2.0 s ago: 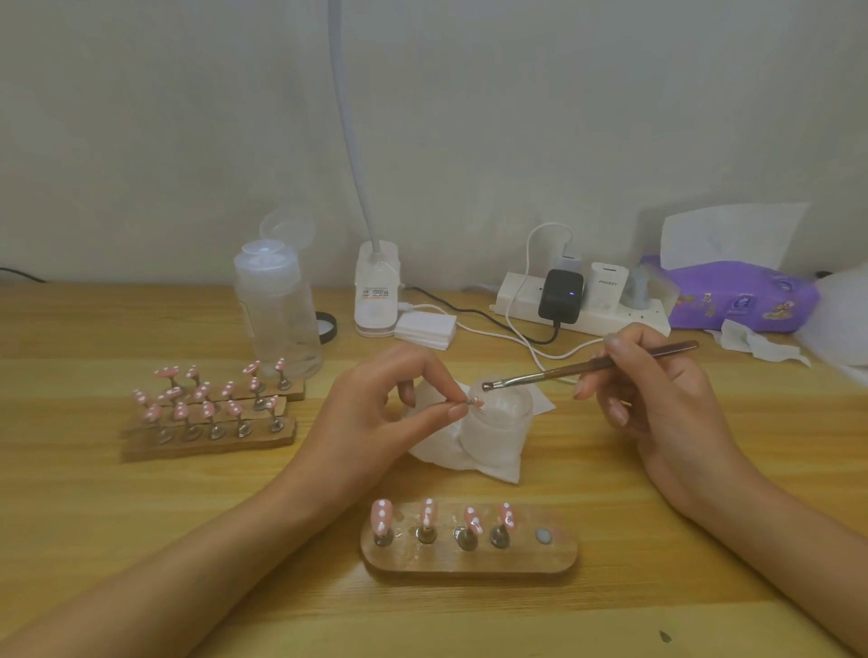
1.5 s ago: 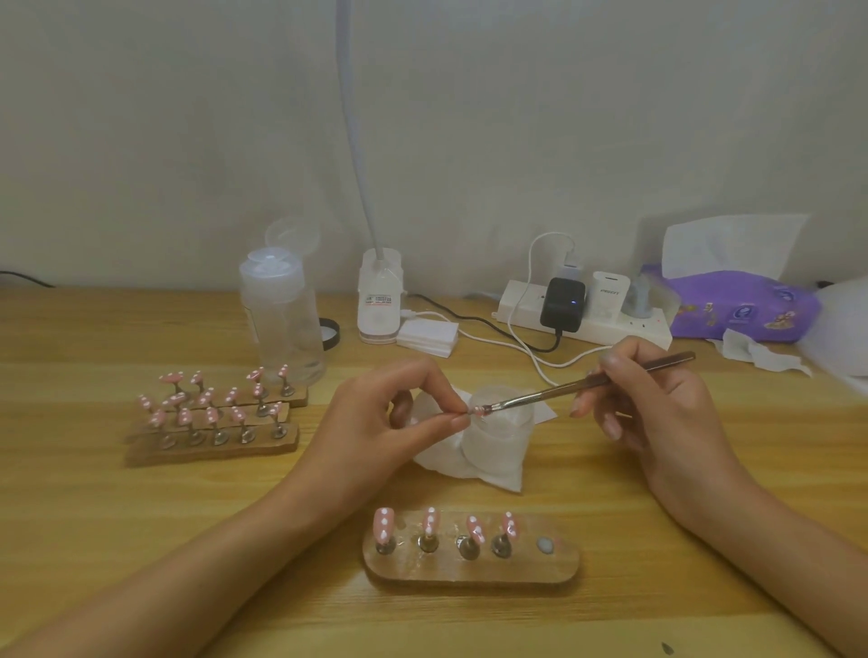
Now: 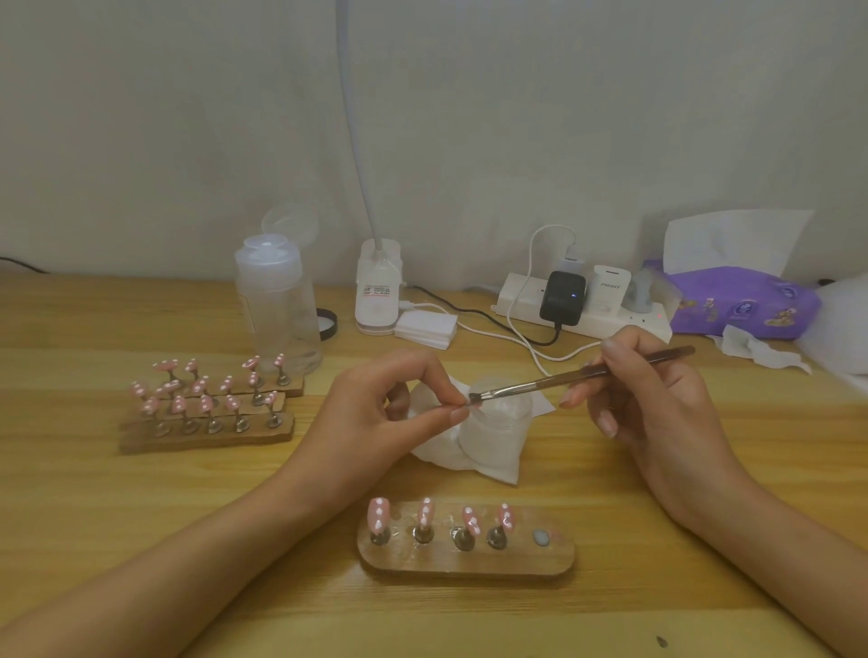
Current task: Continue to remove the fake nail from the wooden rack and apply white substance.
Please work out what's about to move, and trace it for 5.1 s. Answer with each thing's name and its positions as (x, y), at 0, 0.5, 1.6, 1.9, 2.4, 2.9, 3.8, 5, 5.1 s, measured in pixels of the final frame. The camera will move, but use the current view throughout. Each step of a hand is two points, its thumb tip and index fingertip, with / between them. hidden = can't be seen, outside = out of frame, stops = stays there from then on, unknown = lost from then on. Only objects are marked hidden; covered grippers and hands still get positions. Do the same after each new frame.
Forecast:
brown-handled nail brush: (583, 373) (584, 372) (582, 376) (585, 375) (581, 375) (583, 378) (646, 371) (464, 320) (479, 329)
pink dotted fake nail on metal stand: (475, 403) (475, 400) (472, 402) (472, 398) (469, 399) (468, 397) (470, 397) (481, 354) (495, 358)
left hand: (466, 410)/(457, 407) (470, 412)/(459, 410) (469, 412)/(457, 409) (463, 411)/(455, 413) (463, 411)/(455, 413) (463, 411)/(453, 414) (461, 412)/(453, 414) (429, 376)/(403, 373) (429, 371)/(411, 378)
right hand: (611, 332)/(608, 370) (609, 332)/(605, 367) (604, 338)/(606, 371) (602, 338)/(602, 369) (602, 339)/(599, 371) (601, 342)/(596, 373) (654, 350)/(644, 340) (422, 383)/(435, 384) (441, 388)/(460, 394)

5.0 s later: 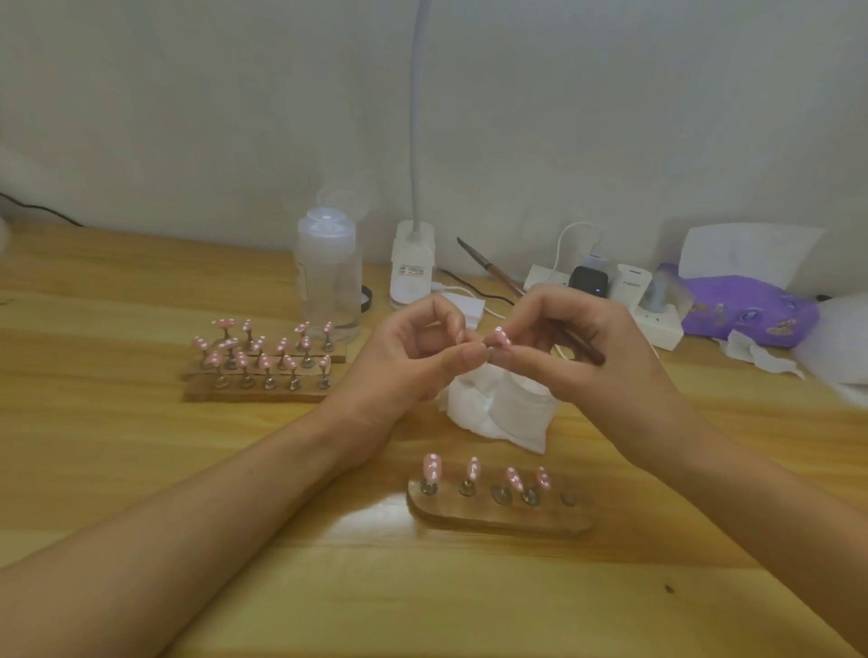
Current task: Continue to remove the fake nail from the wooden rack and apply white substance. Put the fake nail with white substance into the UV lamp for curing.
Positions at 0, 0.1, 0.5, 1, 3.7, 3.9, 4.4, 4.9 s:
brown-handled nail brush: (529, 298) (543, 308) (631, 437) (664, 387) (789, 458) (791, 459) (792, 460) (786, 467)
pink dotted fake nail on metal stand: (498, 338) (510, 343) (577, 478) outside stops
left hand: (489, 346)/(463, 342) (490, 343)/(471, 347) (425, 290)/(419, 353) (425, 284)/(452, 339) (828, 426)/(827, 468) (833, 426)/(826, 468) (839, 427)/(828, 470) (829, 431)/(809, 476)
right hand: (487, 351)/(496, 353) (504, 357)/(520, 363) (584, 500)/(600, 502) (606, 436)/(628, 447) outside outside outside outside

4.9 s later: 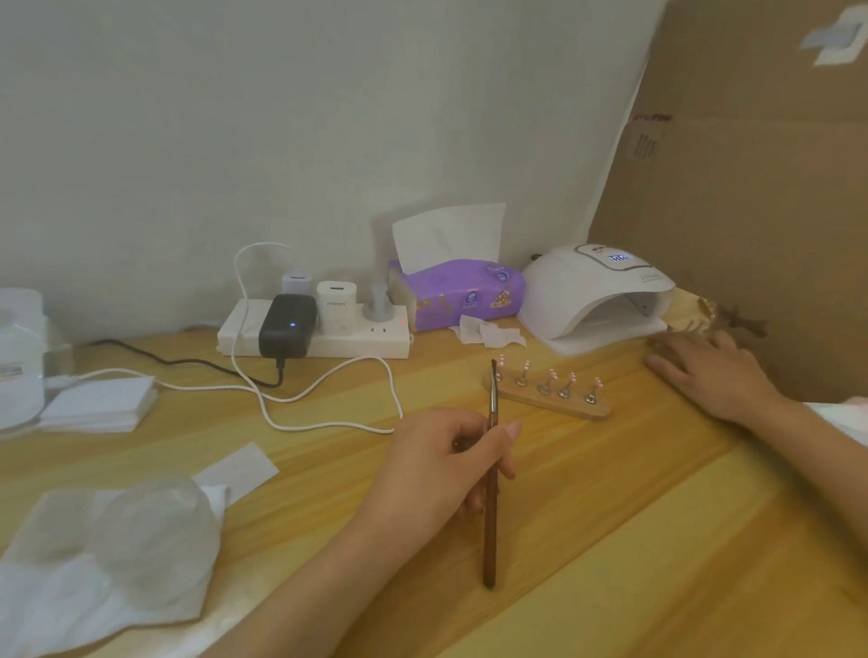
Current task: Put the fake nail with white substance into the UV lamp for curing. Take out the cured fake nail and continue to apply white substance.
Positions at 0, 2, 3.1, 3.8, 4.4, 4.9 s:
brown-handled nail brush: (492, 473) (492, 480) (490, 480) (421, 378) (279, 371) (280, 393)
left hand: (517, 420)/(511, 475) (517, 425)/(511, 478) (516, 426)/(513, 477) (338, 352)/(423, 393) outside outside

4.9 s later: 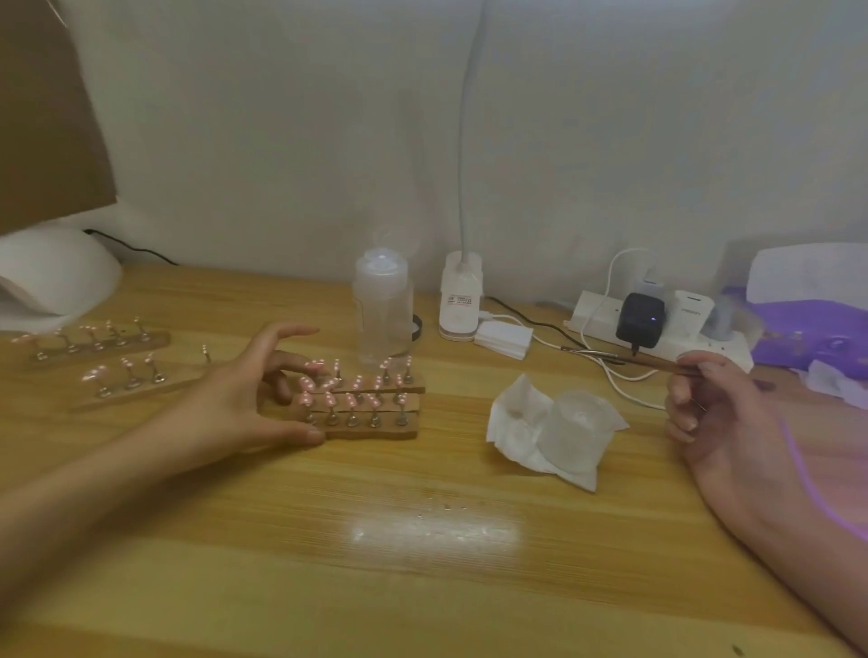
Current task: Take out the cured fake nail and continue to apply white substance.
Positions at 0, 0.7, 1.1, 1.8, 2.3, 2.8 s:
brown-handled nail brush: (667, 366) (710, 363) (699, 349) (654, 367) (655, 372) (702, 370)
rectangular wooden nail rack: (354, 426) (367, 445) (580, 542) (592, 544) stops
pink dotted fake nail on metal stand: hidden (322, 428) (529, 510) (539, 514) stops
left hand: (325, 447)/(328, 331) (333, 471)/(345, 358) (540, 553)/(553, 453) (540, 531)/(549, 445) (539, 532)/(559, 470) (549, 541)/(559, 503)
right hand: (698, 360)/(684, 358) (714, 350)/(723, 360) (736, 305)/(738, 322) (667, 342)/(671, 355) (664, 347)/(662, 361) (736, 334)/(741, 350)

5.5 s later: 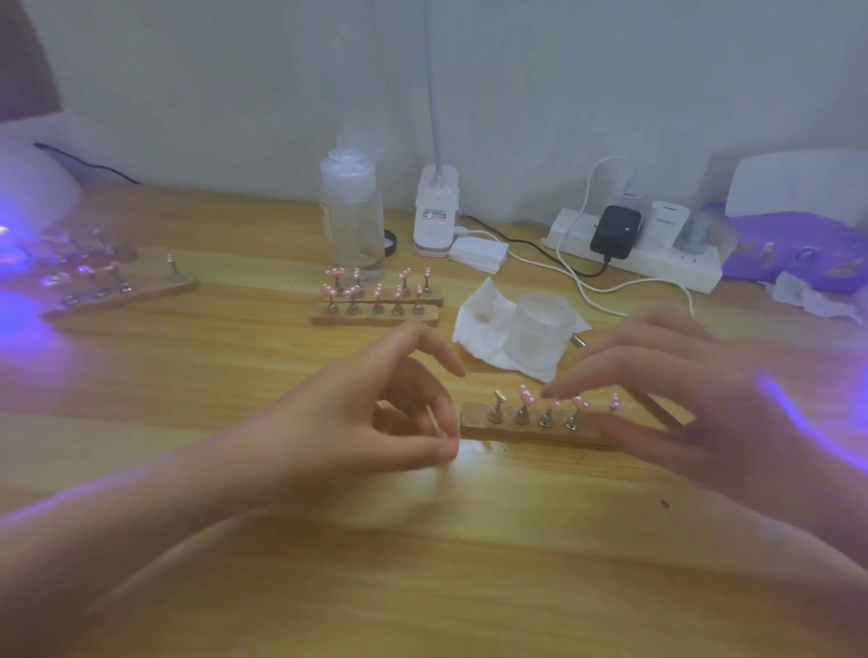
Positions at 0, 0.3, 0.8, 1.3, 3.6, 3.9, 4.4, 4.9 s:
brown-handled nail brush: (644, 400) (622, 377) (588, 341) (579, 340) (725, 196) (635, 263) (639, 266) (634, 288)
pink dotted fake nail on metal stand: hidden hidden (485, 333) (505, 340) (523, 246) (503, 279) (516, 293) (516, 298)
left hand: (462, 455)/(465, 379) (507, 393)/(509, 353) (481, 328)/(474, 306) (508, 326)/(487, 279) (531, 262)/(521, 191) (504, 285)/(498, 225) (531, 287)/(510, 227) (523, 295)/(511, 230)
right hand: (569, 405)/(545, 393) (492, 380)/(486, 367) (489, 347)/(484, 324) (499, 350)/(504, 330) (744, 176)/(761, 170) (643, 246)/(647, 252) (663, 239)/(661, 246) (670, 267)/(650, 273)

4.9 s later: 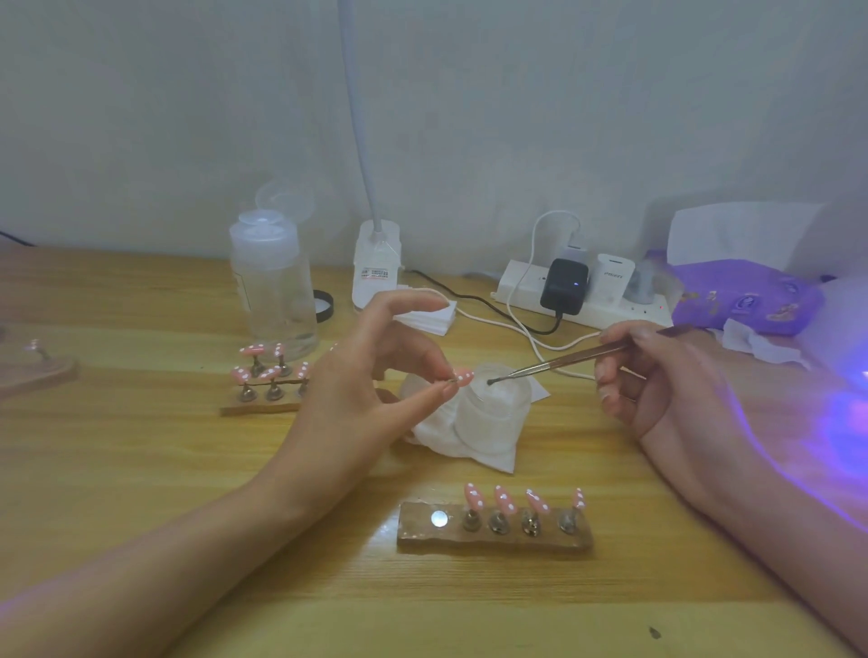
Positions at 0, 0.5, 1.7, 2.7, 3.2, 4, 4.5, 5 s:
brown-handled nail brush: (590, 354) (590, 348) (569, 358) (569, 362) (588, 356) (584, 351) (599, 358) (596, 355)
pink dotted fake nail on metal stand: (461, 379) (466, 383) (468, 385) (469, 388) (468, 383) (463, 379) (452, 329) (446, 517)
left hand: (468, 374)/(449, 300) (474, 381)/(456, 306) (464, 387)/(458, 306) (469, 388)/(466, 318) (463, 388)/(461, 316) (455, 389)/(455, 322) (455, 337)/(436, 254) (441, 512)/(467, 380)
right hand: (625, 329)/(606, 340) (625, 329)/(623, 346) (604, 322)/(607, 352) (605, 321)/(614, 355) (617, 322)/(627, 350) (620, 322)/(628, 352) stops

